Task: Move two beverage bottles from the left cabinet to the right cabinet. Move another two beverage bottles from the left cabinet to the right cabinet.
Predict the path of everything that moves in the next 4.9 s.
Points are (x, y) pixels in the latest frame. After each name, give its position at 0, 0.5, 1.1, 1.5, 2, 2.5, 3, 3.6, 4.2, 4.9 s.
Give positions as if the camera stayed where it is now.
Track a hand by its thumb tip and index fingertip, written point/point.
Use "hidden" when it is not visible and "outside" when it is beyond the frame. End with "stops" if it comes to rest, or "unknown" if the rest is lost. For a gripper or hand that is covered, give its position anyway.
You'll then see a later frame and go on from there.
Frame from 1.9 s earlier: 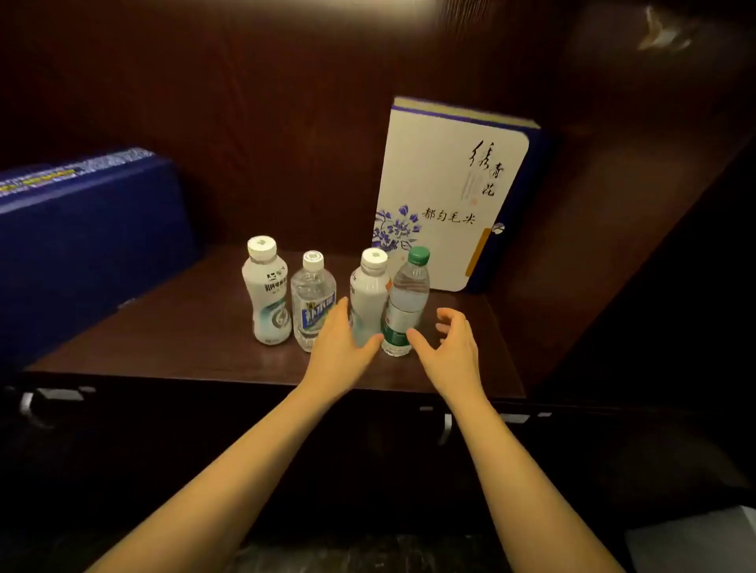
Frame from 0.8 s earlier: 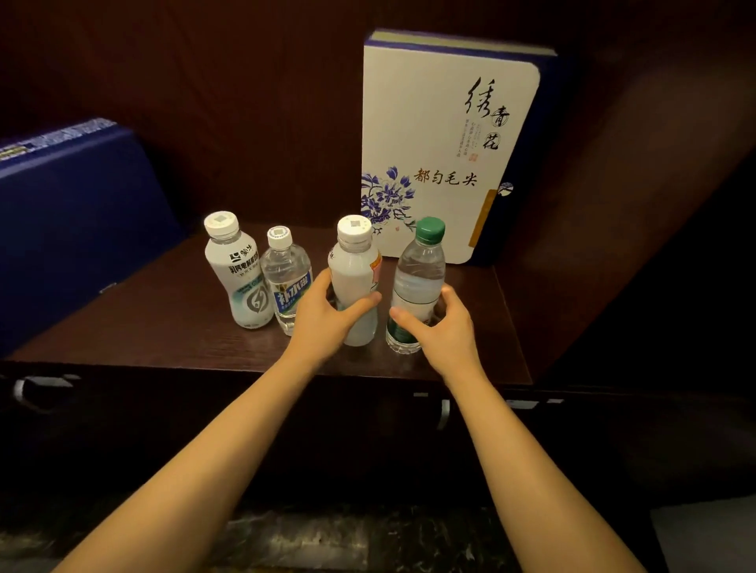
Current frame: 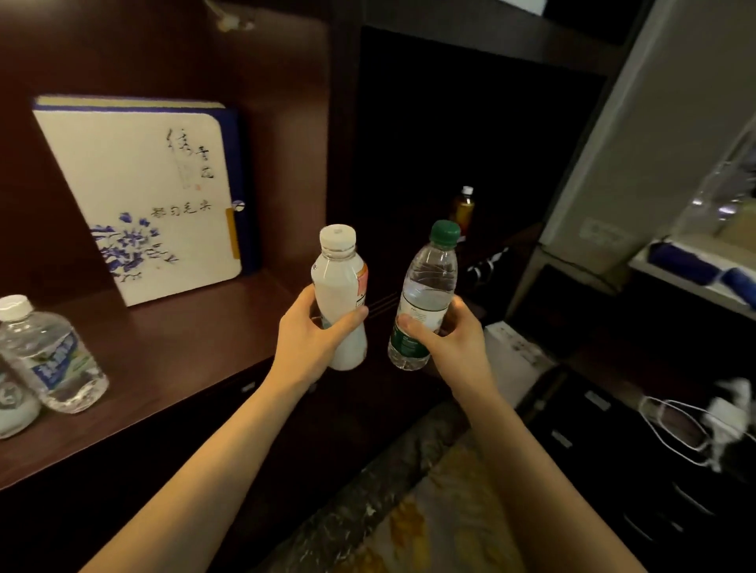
white drink bottle: (341, 297) (443, 274) (450, 238) (437, 217) (422, 215) (419, 225) stops
green-capped water bottle: (425, 297) (537, 284) (515, 245) (485, 224) (448, 214) (441, 216) stops
left hand: (363, 310)/(343, 280) (464, 283)/(438, 260) (468, 242)/(444, 230) (453, 218)/(429, 211) (437, 214)/(414, 210) (435, 225)/(410, 221) (440, 224)/(406, 220) (442, 229)/(416, 225) (369, 312)/(360, 321) (152, 395)/(158, 391)
right hand: (401, 318)/(420, 291) (517, 297)/(530, 278) (503, 254)/(511, 241) (476, 232)/(481, 223) (445, 225)/(445, 214) (441, 225)/(436, 216) (442, 228)/(436, 213) (463, 217)/(462, 209) (399, 271)/(407, 283) (204, 325)/(218, 328)

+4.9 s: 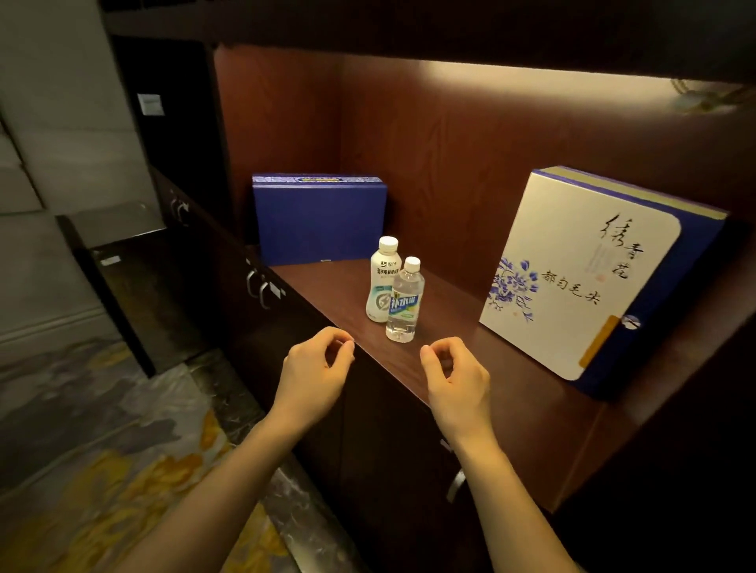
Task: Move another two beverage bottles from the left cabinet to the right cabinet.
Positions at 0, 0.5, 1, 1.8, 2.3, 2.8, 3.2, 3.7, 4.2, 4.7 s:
white drink bottle: (383, 280) (383, 280) (383, 280) (401, 293) (462, 353) outside outside outside outside outside
clear bottle with blue label: (405, 301) (405, 301) (407, 306) (435, 325) (513, 413) outside hidden outside outside outside
left hand: (352, 341)/(357, 343) (371, 301)/(356, 291) (385, 279)/(362, 262) (406, 307)/(407, 282) (466, 377)/(475, 338) outside outside outside outside outside
right hand: (424, 347)/(424, 358) (409, 310)/(436, 295) (386, 296)/(420, 279) (408, 311)/(442, 295) (472, 389)/(527, 378) outside unknown

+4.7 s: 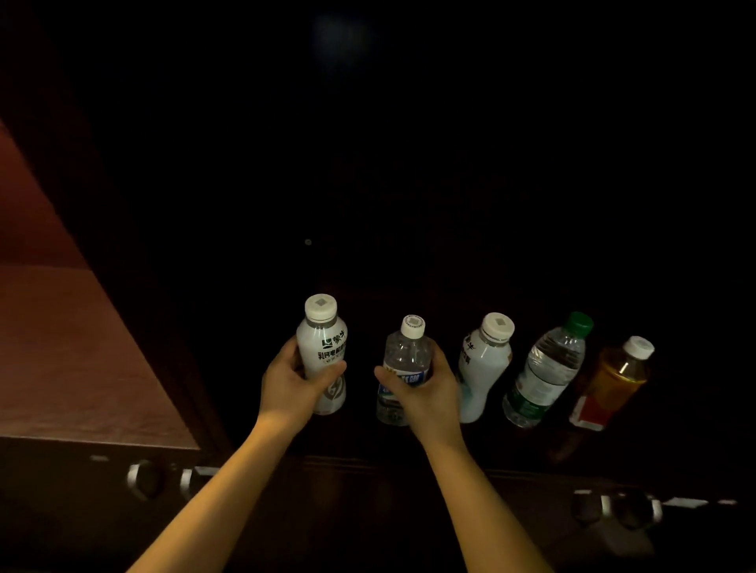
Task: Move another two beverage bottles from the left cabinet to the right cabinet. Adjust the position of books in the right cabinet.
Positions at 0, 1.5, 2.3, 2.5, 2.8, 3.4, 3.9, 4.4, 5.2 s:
white drink bottle: (324, 354) (323, 374) stops
white and blue book-shaped floral box: (81, 220) (81, 220) (81, 220) (81, 220) (81, 220) (81, 220) (81, 220) (81, 220) (95, 190)
left hand: (343, 369)/(320, 335) (333, 382)/(284, 335) (49, 445)/(48, 357) outside outside outside outside (33, 244)/(44, 242) (64, 210)/(100, 220)
right hand: (375, 373)/(408, 340) (379, 387)/(433, 330) (226, 416)/(268, 355) (43, 443)/(85, 388) outside outside (82, 271)/(89, 268) (180, 242)/(229, 242) (192, 230)/(231, 235)

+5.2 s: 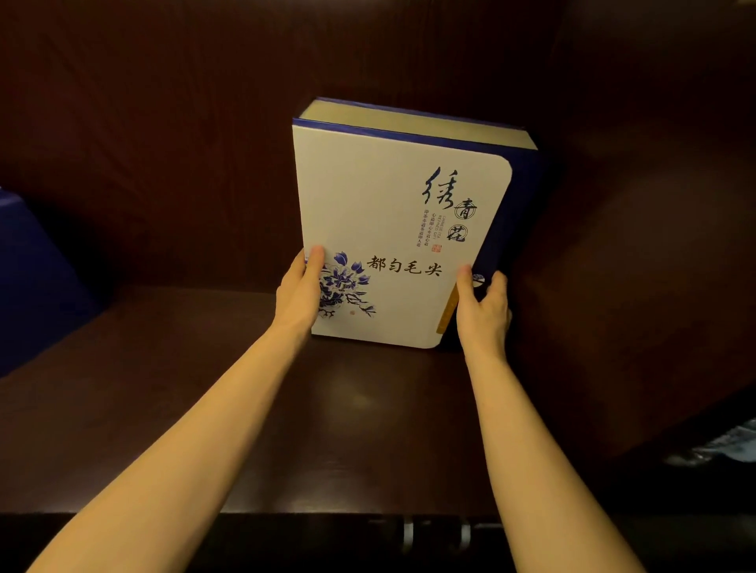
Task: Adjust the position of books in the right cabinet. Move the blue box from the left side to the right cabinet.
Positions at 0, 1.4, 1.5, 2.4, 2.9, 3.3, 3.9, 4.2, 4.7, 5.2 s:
white and blue book-shaped floral box: (405, 230) (402, 315) (403, 316) (303, 390) stops
blue gift box with patterned stripe: (38, 284) (38, 284) (38, 284) (38, 284) (38, 284) (38, 284) (38, 284) (38, 284) (38, 284) outside
left hand: (319, 245)/(324, 247) (285, 346)/(306, 351) (285, 348)/(304, 351) (275, 378)/(252, 343) (216, 447)/(208, 408) outside outside outside outside outside
right hand: (465, 265)/(485, 265) (493, 367)/(498, 362) (493, 368)/(499, 361) (491, 396)/(553, 355) (404, 425)/(406, 385) (227, 482)/(219, 444) outside outside outside outside/(7, 211)

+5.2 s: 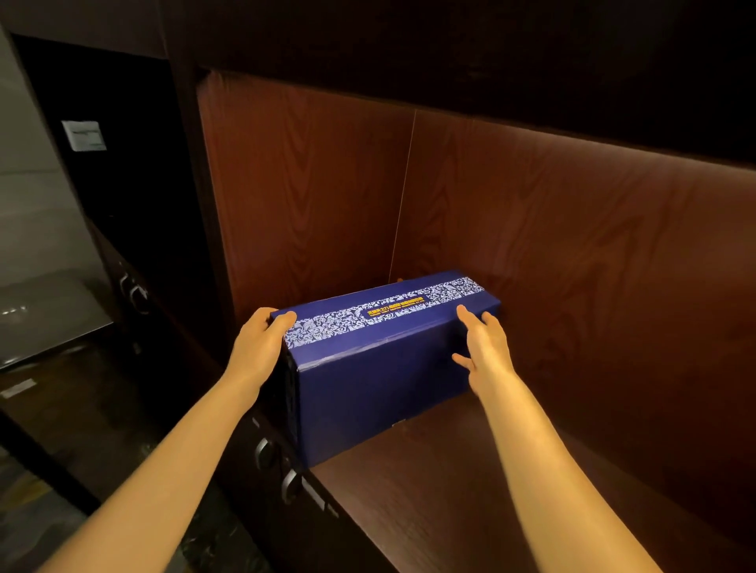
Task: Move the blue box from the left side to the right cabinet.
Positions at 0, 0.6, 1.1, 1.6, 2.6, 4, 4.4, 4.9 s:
blue gift box with patterned stripe: (384, 364) (392, 391) (386, 399) (389, 389) (414, 384) (396, 379) (364, 383) (364, 383)
left hand: (291, 310)/(291, 319) (355, 404)/(318, 415) (373, 292)/(364, 293) (407, 281)/(397, 269) (382, 286)/(361, 270) (345, 308)/(313, 284) (332, 328)/(317, 293) (327, 350)/(329, 328)
right hand: (458, 307)/(485, 314) (445, 306)/(454, 303) (429, 384)/(448, 346) (392, 443)/(416, 399) (556, 413)/(528, 391) (566, 374)/(556, 368) (532, 392)/(551, 377) (489, 455)/(494, 448)

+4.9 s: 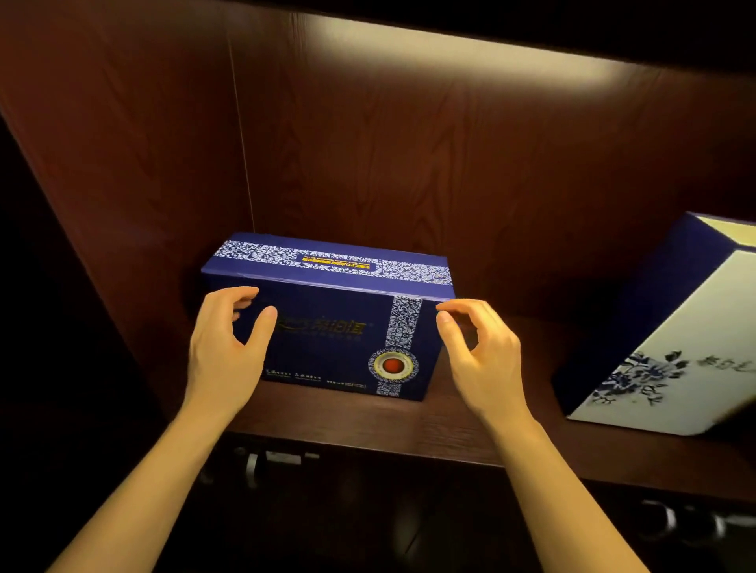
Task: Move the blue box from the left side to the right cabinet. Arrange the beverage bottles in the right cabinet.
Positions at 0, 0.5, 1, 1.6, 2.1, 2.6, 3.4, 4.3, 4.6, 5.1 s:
left hand: (269, 309)/(257, 290) (433, 325)/(434, 317) (748, 435)/(746, 430) outside outside outside outside outside outside outside
right hand: (443, 316)/(443, 312) (597, 362)/(588, 355) outside outside outside outside outside outside outside outside

